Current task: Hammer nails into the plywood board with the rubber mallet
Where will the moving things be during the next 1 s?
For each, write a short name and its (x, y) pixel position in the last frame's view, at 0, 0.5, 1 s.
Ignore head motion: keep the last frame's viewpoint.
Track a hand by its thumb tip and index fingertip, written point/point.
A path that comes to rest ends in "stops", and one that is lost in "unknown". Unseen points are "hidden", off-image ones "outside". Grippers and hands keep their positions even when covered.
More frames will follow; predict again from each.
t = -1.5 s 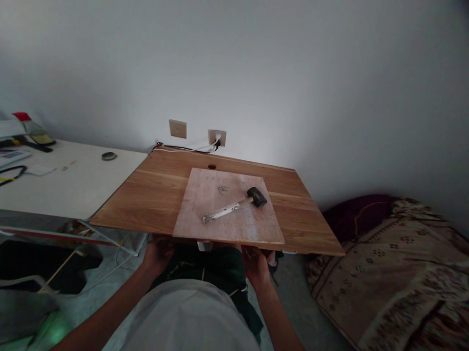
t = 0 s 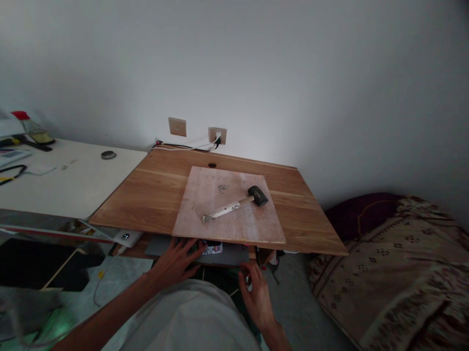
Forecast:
phone in colorful patterned case: (204, 248) (204, 254) (205, 273)
left hand: (195, 263)/(206, 247) (194, 264)/(205, 249) (193, 294)/(202, 258)

